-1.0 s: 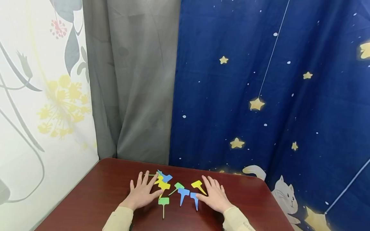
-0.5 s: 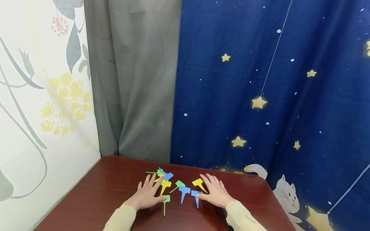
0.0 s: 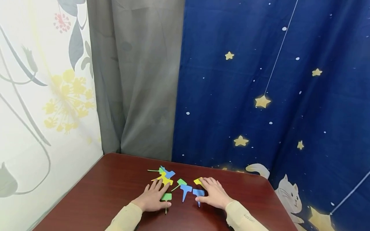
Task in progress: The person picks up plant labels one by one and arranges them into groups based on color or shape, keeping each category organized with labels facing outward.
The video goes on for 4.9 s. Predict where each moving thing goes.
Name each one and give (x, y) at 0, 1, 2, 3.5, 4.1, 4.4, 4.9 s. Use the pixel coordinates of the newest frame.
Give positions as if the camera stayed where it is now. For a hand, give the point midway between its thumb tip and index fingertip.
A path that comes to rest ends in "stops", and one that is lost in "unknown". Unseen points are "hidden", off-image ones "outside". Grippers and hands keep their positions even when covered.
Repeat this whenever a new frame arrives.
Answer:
blue T-shaped plant label: (198, 195) (197, 194) (200, 197) (183, 191) (165, 190) (152, 190) (132, 194)
right hand: (195, 189) (193, 197) (196, 195) (182, 190) (163, 189) (151, 188) (130, 193)

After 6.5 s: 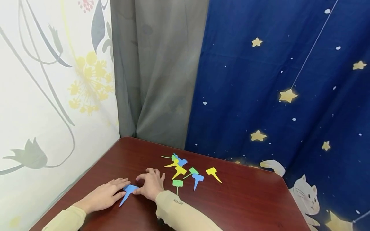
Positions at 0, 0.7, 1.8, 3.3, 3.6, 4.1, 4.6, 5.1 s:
left hand: (124, 188) (128, 192) (127, 194) (124, 196) stops
right hand: (130, 186) (159, 176) (171, 174) (194, 165) (196, 168) (194, 175) (193, 178) (194, 178)

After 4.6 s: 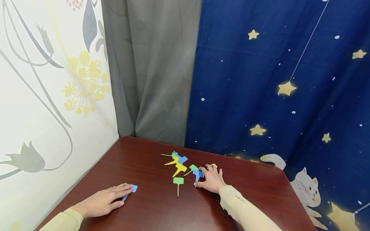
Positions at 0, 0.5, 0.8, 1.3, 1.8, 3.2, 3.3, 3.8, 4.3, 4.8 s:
blue T-shaped plant label: (198, 175) (198, 175) (199, 175) (199, 175) (200, 177) (193, 173) (191, 174) (177, 175) (159, 181) (149, 184)
right hand: (193, 176) (194, 176) (194, 176) (195, 175) (197, 174) (192, 173) (190, 173) (176, 175) (158, 181) (148, 184)

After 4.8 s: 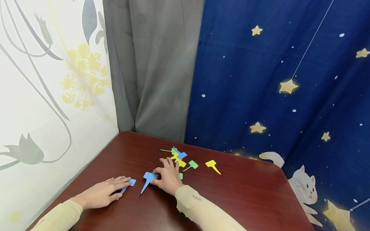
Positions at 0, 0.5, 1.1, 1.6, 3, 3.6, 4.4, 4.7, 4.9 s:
blue T-shaped plant label: (149, 179) (142, 181) (141, 188) stops
left hand: (123, 190) (123, 190) (123, 190) (122, 190) (133, 189) (136, 191) stops
right hand: (148, 179) (141, 181) (140, 187) (138, 186) (159, 161) (172, 158) (178, 162) (181, 163) (183, 165)

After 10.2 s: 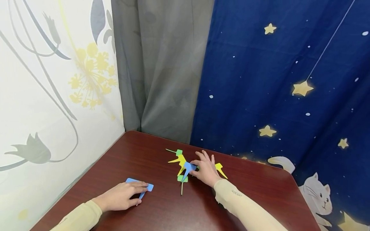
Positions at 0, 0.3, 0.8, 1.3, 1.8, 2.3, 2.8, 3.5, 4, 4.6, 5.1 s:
blue T-shaped plant label: (188, 169) (181, 175) (168, 184) (160, 189) (158, 193) stops
left hand: (141, 196) (141, 196) (141, 196) (140, 196) (140, 196) (141, 195) (147, 196) (153, 199) stops
right hand: (186, 169) (179, 175) (166, 183) (157, 188) (156, 191) (155, 191) (166, 182) (178, 180) stops

